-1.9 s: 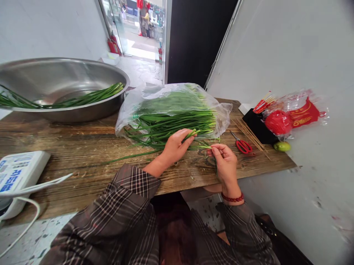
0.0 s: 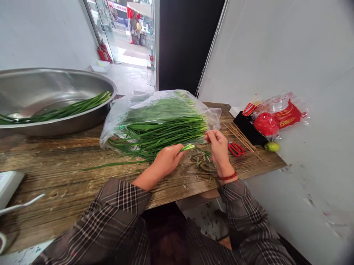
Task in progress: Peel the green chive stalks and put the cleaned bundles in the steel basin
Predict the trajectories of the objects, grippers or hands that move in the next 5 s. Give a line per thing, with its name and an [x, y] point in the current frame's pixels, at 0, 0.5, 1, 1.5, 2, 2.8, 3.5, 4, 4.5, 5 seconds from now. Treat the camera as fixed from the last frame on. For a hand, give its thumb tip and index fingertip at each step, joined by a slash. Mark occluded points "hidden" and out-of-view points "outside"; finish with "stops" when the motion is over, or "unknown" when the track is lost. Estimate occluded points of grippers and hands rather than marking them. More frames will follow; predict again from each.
bundle of green chive stalks: [184, 149] [177, 145] [175, 145] [171, 139] [182, 146] [180, 148] [181, 148] [178, 145] [176, 143] [175, 148]
left hand: [185, 153]/[181, 158] [182, 146]/[179, 152] [182, 145]/[180, 150] [178, 138]/[180, 136] [185, 148]/[182, 153] [181, 149]/[180, 153] [179, 149]/[181, 147] [180, 145]/[179, 145] [179, 143]/[179, 148] [181, 142]/[183, 138]
right hand: [208, 133]/[204, 137] [206, 121]/[204, 118] [207, 123]/[205, 125] [202, 137]/[199, 136] [187, 147]/[186, 141] [190, 146]/[189, 144] [199, 137]/[198, 146] [197, 141]/[197, 144] [206, 127]/[204, 125] [201, 136]/[199, 141]

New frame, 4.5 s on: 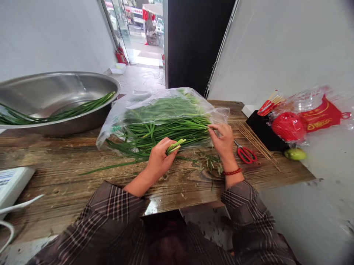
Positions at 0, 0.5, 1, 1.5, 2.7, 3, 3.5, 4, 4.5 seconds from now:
bundle of green chive stalks: [174, 146] [170, 153] [180, 150] [178, 147] [178, 148] [178, 147] [176, 146] [174, 146] [180, 146]
left hand: [177, 147]/[177, 152] [177, 146]/[180, 142] [183, 151]/[180, 155] [179, 149]/[177, 152] [177, 150]/[178, 148] [180, 149]/[179, 145] [178, 147]/[178, 147] [177, 146]/[178, 145] [182, 150]/[180, 156]
right hand: [210, 129]/[208, 126] [202, 140]/[199, 145] [188, 149]/[187, 146] [195, 152]/[193, 152] [196, 145]/[195, 152] [188, 158]/[190, 156] [208, 133]/[207, 131] [196, 143]/[197, 148] [185, 151]/[185, 146]

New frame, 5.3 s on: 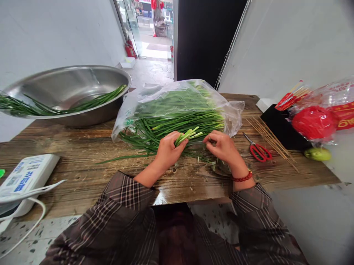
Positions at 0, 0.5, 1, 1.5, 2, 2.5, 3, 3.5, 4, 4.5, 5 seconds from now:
bundle of green chive stalks: [185, 136] [189, 142] [191, 145] [184, 136] [184, 135] [182, 135] [195, 150] [182, 134] [196, 155] [169, 137] [189, 149]
left hand: [187, 140]/[185, 146] [190, 144]/[189, 148] [186, 146]/[190, 146] [187, 138]/[187, 140] [187, 138]/[186, 142] [186, 137]/[185, 142] [190, 151]/[196, 150] [187, 137]/[190, 139] [192, 154]/[201, 149] [167, 137]/[172, 130] [182, 149]/[187, 148]
right hand: [207, 144]/[203, 145] [197, 145]/[197, 143] [204, 133]/[202, 139] [196, 147]/[195, 147] [220, 128]/[217, 124] [234, 121]/[233, 123] [208, 129]/[207, 132] [221, 130]/[219, 130] [207, 157]/[205, 155] [215, 122]/[209, 123] [221, 107]/[218, 103]

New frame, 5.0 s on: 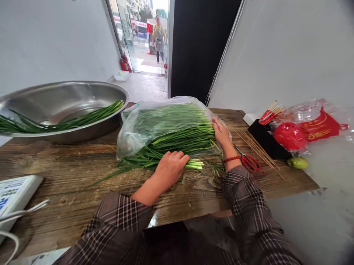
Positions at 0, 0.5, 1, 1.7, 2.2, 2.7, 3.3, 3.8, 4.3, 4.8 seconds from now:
bundle of green chive stalks: [187, 163] [186, 160] [176, 149] [175, 150] [177, 154] [184, 152] [182, 153] [190, 161] [174, 145] [175, 146]
clear plastic bag of chives: [170, 127] [177, 128] stops
left hand: [180, 163]/[185, 162] [178, 163]/[185, 157] [180, 151]/[180, 150] [181, 150]/[180, 148] [183, 152]/[184, 147] [187, 154]/[184, 157] [185, 156]/[183, 157] [183, 161]/[187, 158] [177, 148]/[177, 146] [180, 148]/[179, 150]
right hand: [214, 122]/[211, 118] [205, 132]/[204, 126] [210, 140]/[207, 141] [214, 144]/[213, 142] [200, 149]/[198, 150] [196, 154]/[195, 149] [196, 155]/[194, 154] [199, 149]/[198, 154] [207, 156]/[205, 154] [198, 164]/[199, 164]

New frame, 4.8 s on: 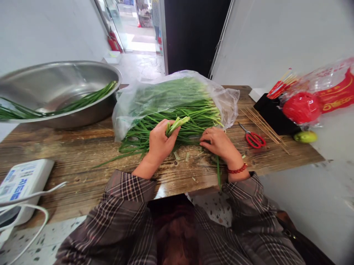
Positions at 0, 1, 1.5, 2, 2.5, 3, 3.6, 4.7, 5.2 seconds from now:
bundle of green chive stalks: [175, 125] [185, 132] [185, 132] [187, 133] [179, 126] [186, 135] stops
left hand: [179, 126]/[179, 129] [188, 135]/[184, 142] [188, 136]/[185, 144] [188, 137]/[185, 142] [182, 131]/[180, 131] [187, 138]/[186, 142] [185, 135]/[183, 140] [187, 136]/[186, 139] [186, 137]/[183, 141]
right hand: [200, 143]/[200, 143] [203, 128]/[201, 132] [196, 133]/[201, 124] [199, 130]/[198, 132] [198, 143]/[198, 143] [197, 136]/[195, 140] [199, 134]/[196, 133] [194, 141]/[193, 142] [203, 134]/[197, 134]

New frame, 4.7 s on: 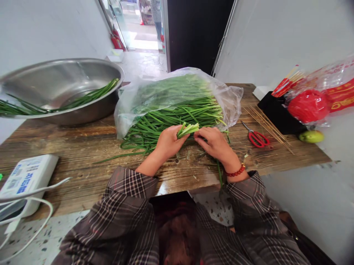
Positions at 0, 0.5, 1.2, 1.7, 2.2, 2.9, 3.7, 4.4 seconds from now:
bundle of green chive stalks: [186, 130] [186, 130] [177, 125] [176, 124] [180, 127] [165, 121] [188, 133] [187, 130]
single green chive stalk: hidden hidden hidden [197, 121] [212, 114] [196, 145] [193, 133] [192, 130]
left hand: [189, 133]/[187, 137] [187, 134]/[184, 138] [184, 127]/[182, 129] [182, 125]/[180, 130] [185, 129]/[183, 132] [176, 119]/[175, 126] [194, 138]/[194, 137] [190, 134]/[188, 136]
right hand: [195, 139]/[195, 140] [204, 132]/[198, 132] [211, 127]/[207, 128] [214, 122]/[212, 124] [242, 113]/[239, 118] [224, 115]/[223, 121] [203, 125]/[203, 130] [196, 131]/[200, 127]

